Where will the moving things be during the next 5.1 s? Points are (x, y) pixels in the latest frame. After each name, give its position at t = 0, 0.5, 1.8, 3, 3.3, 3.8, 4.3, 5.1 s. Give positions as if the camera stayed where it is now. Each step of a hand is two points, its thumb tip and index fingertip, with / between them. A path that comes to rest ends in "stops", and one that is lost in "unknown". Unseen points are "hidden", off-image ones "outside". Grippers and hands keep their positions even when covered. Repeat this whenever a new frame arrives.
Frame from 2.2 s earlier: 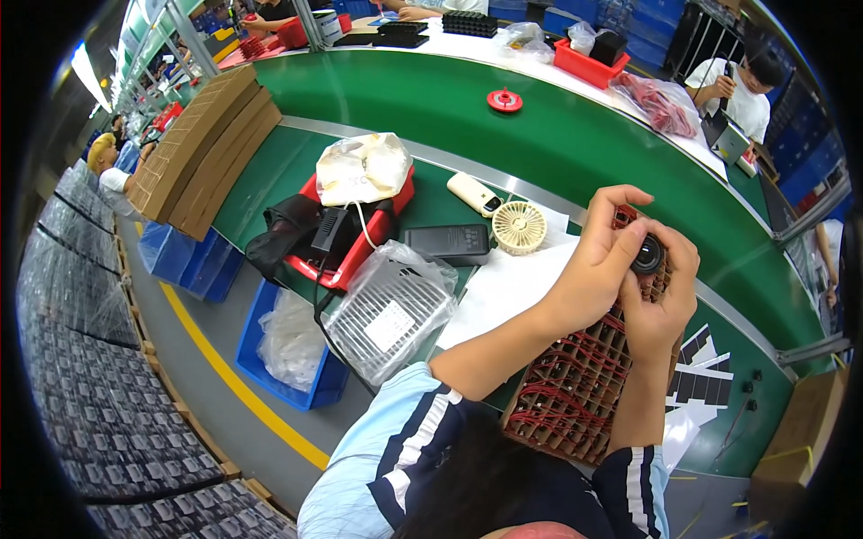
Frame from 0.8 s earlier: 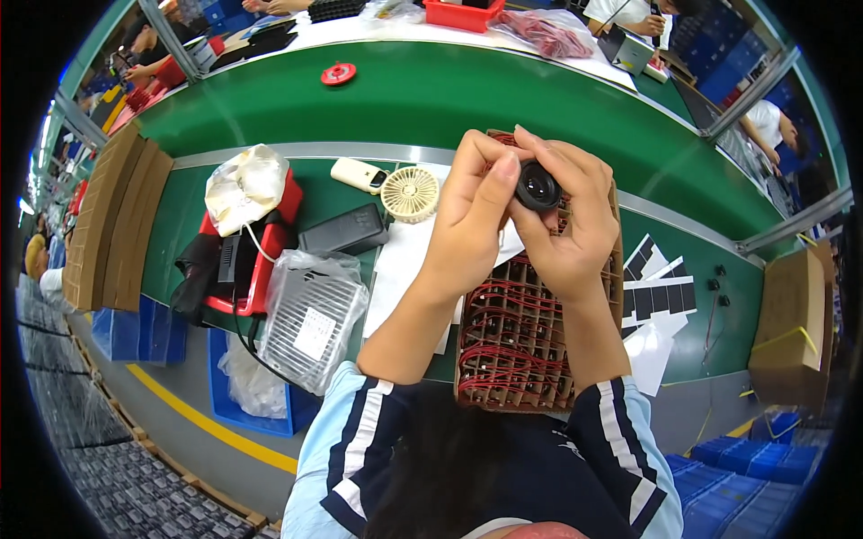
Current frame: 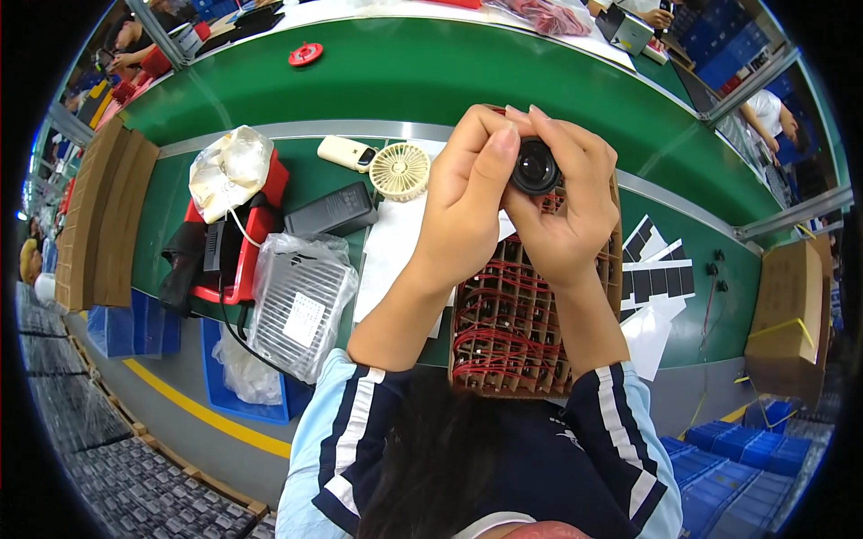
small round black speaker with wire: (534, 166) (533, 160) (518, 143) (530, 153) (496, 158) hidden hidden (429, 112)
white backing sheet: (405, 247) (405, 247) (405, 247) (405, 247) (405, 247) (426, 234) (445, 228) (431, 229)
left hand: (501, 135)/(529, 139) (544, 173)/(542, 142) (508, 121)/(510, 111) (542, 195)/(553, 119) (504, 188)/(505, 123) (313, 116)/(302, 71) (286, 131)/(279, 80) (430, 116)/(428, 67)
right hand: (506, 173)/(533, 113) (508, 172)/(538, 111) (500, 165)/(525, 100) (563, 143)/(504, 172) (536, 156)/(478, 196) (453, 212)/(450, 206) (444, 293)/(428, 240) (424, 266)/(411, 261)

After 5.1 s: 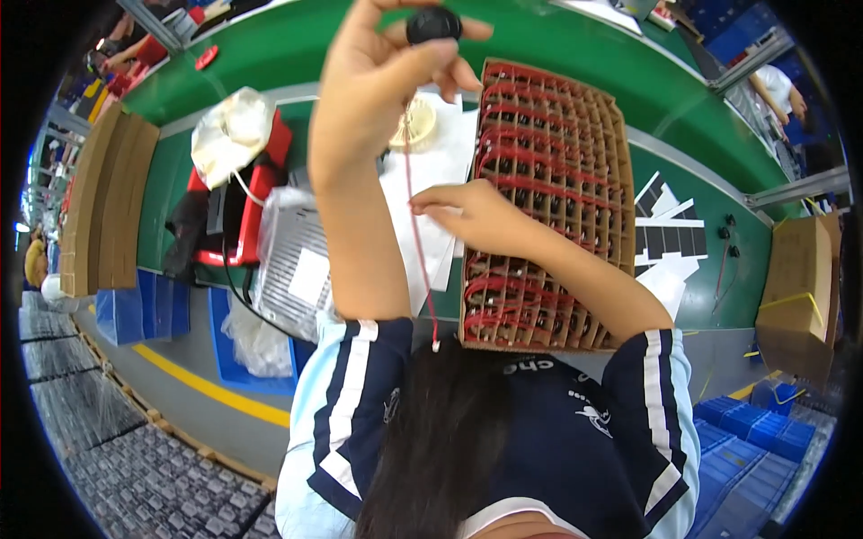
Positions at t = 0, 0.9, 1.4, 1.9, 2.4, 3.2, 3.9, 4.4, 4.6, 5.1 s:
small round black speaker with wire: (433, 26) (446, 17) (678, 279) (749, 232) (721, 231) stops
small round black speaker with wire: hidden hidden hidden hidden hidden (610, 141) (555, 103) (562, 155) (411, 88) hidden
white backing sheet: (438, 182) (410, 198) (410, 198) (410, 198) (410, 198) (410, 198) (410, 198) (410, 198) (426, 226) (408, 241)
left hand: (434, 47)/(430, 3) (439, 24)/(439, 8) (512, 97)/(496, 83) (523, 109)/(512, 99) (605, 185)/(603, 182) (590, 163)/(574, 166) (565, 120)/(553, 82) (572, 208)/(577, 127) (444, 120)/(418, 38) (109, 208)/(154, 124)
right hand: (433, 213)/(419, 210) (573, 233)/(589, 268) (802, 310)/(784, 317) (796, 288)/(787, 294) (705, 311)/(705, 313) (637, 143)/(604, 130) (578, 94)/(547, 92) (428, 225)/(418, 170) (435, 269)/(416, 220) (436, 265)/(418, 221)

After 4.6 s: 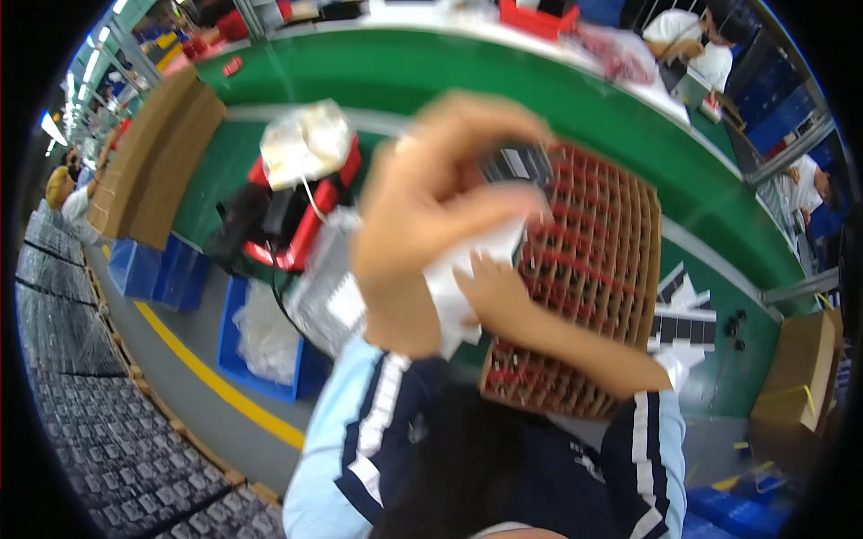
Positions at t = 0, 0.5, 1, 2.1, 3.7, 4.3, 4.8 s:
small round black speaker with wire: (518, 170) hidden hidden (268, 141) (266, 153) (627, 269) (590, 267)
white backing sheet: (465, 276) (449, 285) (469, 236) stops
sheet of black adhesive strips: hidden hidden hidden hidden (453, 198) (549, 280) (549, 281)
clear plastic bag of strip sheets: (330, 283) (330, 283) (330, 266) (359, 263) (374, 271) stops
left hand: (537, 203)/(532, 130) (214, 177)/(268, 114) (161, 118)/(167, 73) (244, 166)/(294, 102) (246, 170)/(300, 114) (639, 258)/(632, 277) (597, 263)/(593, 272)
right hand: (466, 318)/(459, 269) (469, 314)/(460, 270) (357, 250)/(346, 246) (363, 256)/(376, 257) (521, 170)/(517, 175) (619, 268)/(624, 253) (602, 262)/(607, 255)

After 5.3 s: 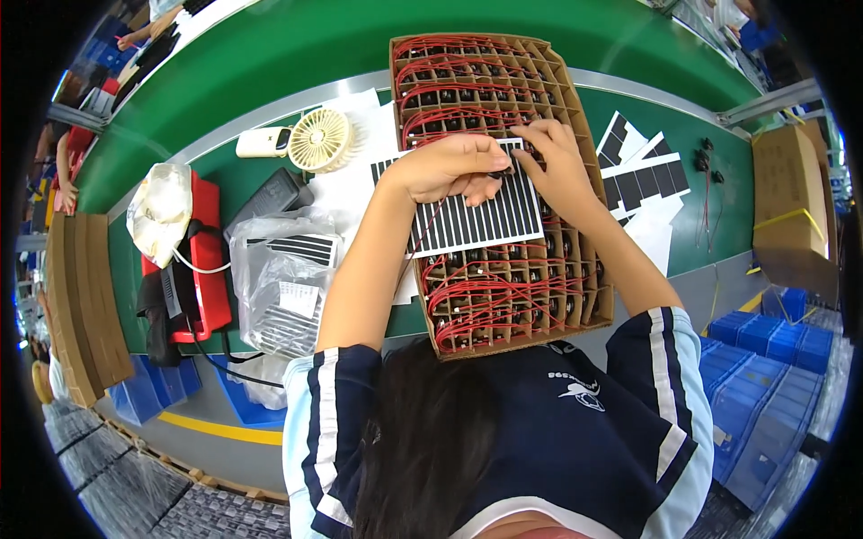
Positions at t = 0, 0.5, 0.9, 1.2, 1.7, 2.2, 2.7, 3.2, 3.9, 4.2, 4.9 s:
small round black speaker with wire: (502, 167) hidden hidden hidden (381, 68) (390, 80) (406, 97) (404, 93) (411, 86) (405, 74) (384, 75)
sheet of black adhesive strips: (461, 205) (474, 219) (470, 206) (472, 211) (447, 214) stops
narrow black adhesive strip: hidden hidden (555, 180) (610, 155) (478, 114) (477, 121) (476, 132) (455, 103) (441, 93) (431, 93) (412, 93)
left hand: (500, 158)/(500, 170) (513, 173)/(513, 180) (509, 162)/(507, 169) (505, 154)/(506, 147) (386, 83)/(383, 42) (408, 106)/(365, 60) (436, 128)/(380, 73) (432, 121)/(375, 68) (378, 81)/(368, 70) (368, 60)/(385, 51) (342, 55)/(363, 58)
right hand: (517, 156)/(517, 137) (531, 181)/(528, 156) (577, 156)/(584, 162) (632, 157)/(642, 146) (460, 68)/(437, 21) (443, 70)/(434, 62) (448, 94)/(440, 82) (447, 100)/(461, 47) (451, 107)/(458, 106) (439, 101)/(446, 100) (415, 104)/(432, 98)

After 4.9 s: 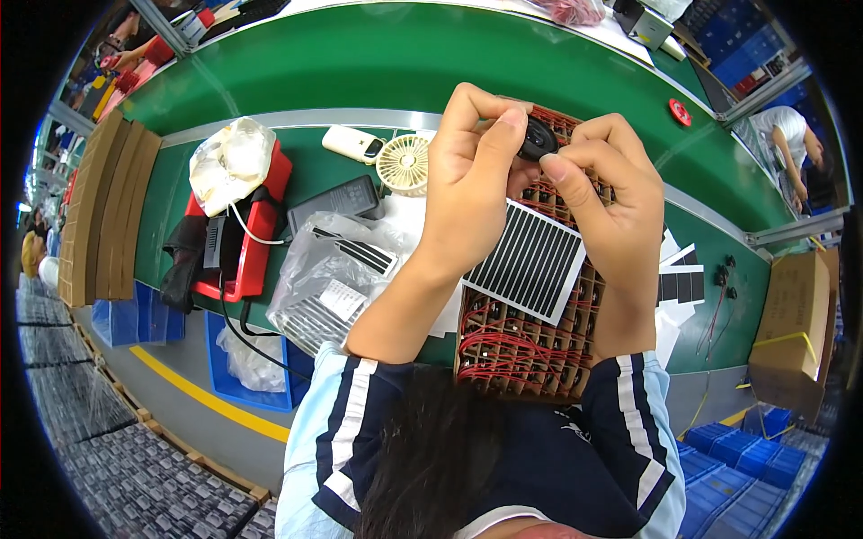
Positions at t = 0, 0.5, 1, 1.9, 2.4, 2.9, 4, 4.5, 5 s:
narrow black adhesive strip: (551, 160) (540, 156) (543, 151) (548, 141) (546, 154) hidden (547, 160) hidden hidden
left hand: (512, 107)/(522, 116) (506, 98)/(513, 113) (508, 103)/(527, 116) (518, 98)/(508, 108) (503, 91)/(499, 119) (524, 113)/(513, 124) (513, 93)/(510, 115) (531, 110)/(524, 120) (508, 99)/(533, 114)
right hand: (547, 169)/(557, 168) (546, 172)/(553, 169) (541, 168)/(556, 167) (551, 156)/(561, 156) (555, 166)/(560, 160) (541, 173)/(557, 168) (554, 182)/(566, 170) (548, 167)/(557, 159) (544, 169)/(560, 133)

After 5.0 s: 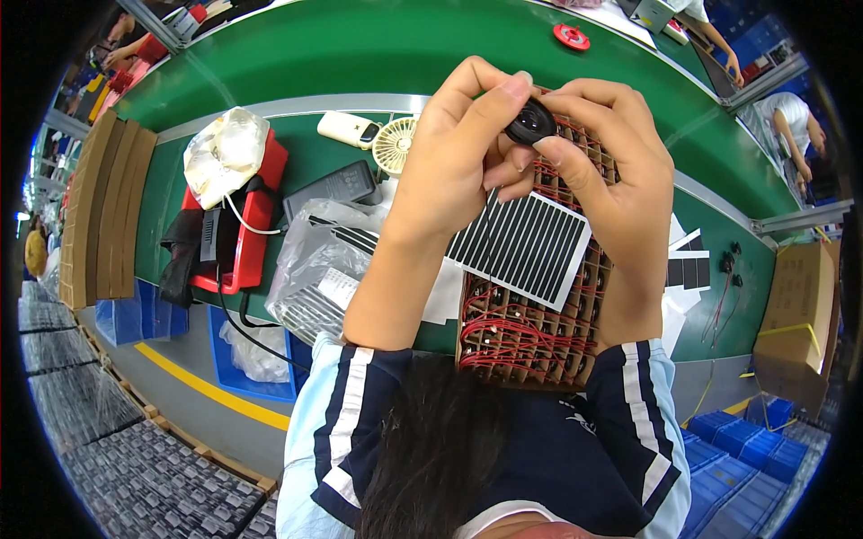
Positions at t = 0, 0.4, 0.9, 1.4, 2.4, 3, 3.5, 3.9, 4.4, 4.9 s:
small round black speaker with wire: (530, 121) (526, 137) (534, 123) (530, 98) (531, 118) (530, 121) (533, 121) (534, 126) (505, 98) (525, 113)
narrow black adhesive strip: hidden hidden hidden (566, 126) hidden hidden hidden hidden (535, 144) (534, 129)
left hand: (503, 74)/(530, 89) (531, 101)/(514, 90) (527, 88)/(512, 101) (519, 82)/(521, 72) (518, 81)/(528, 100) (512, 77)/(521, 96) (515, 74)/(521, 100) (524, 82)/(529, 103) (535, 84)/(506, 79) (506, 71)/(498, 88)
right hand: (544, 148)/(559, 110) (532, 161)/(549, 118) (537, 152)/(554, 115) (550, 136)/(571, 114) (545, 148)/(558, 140) (538, 153)/(561, 148) (533, 158)/(569, 158) (529, 157)/(570, 154) (532, 166)/(551, 161) (543, 143)/(553, 139)

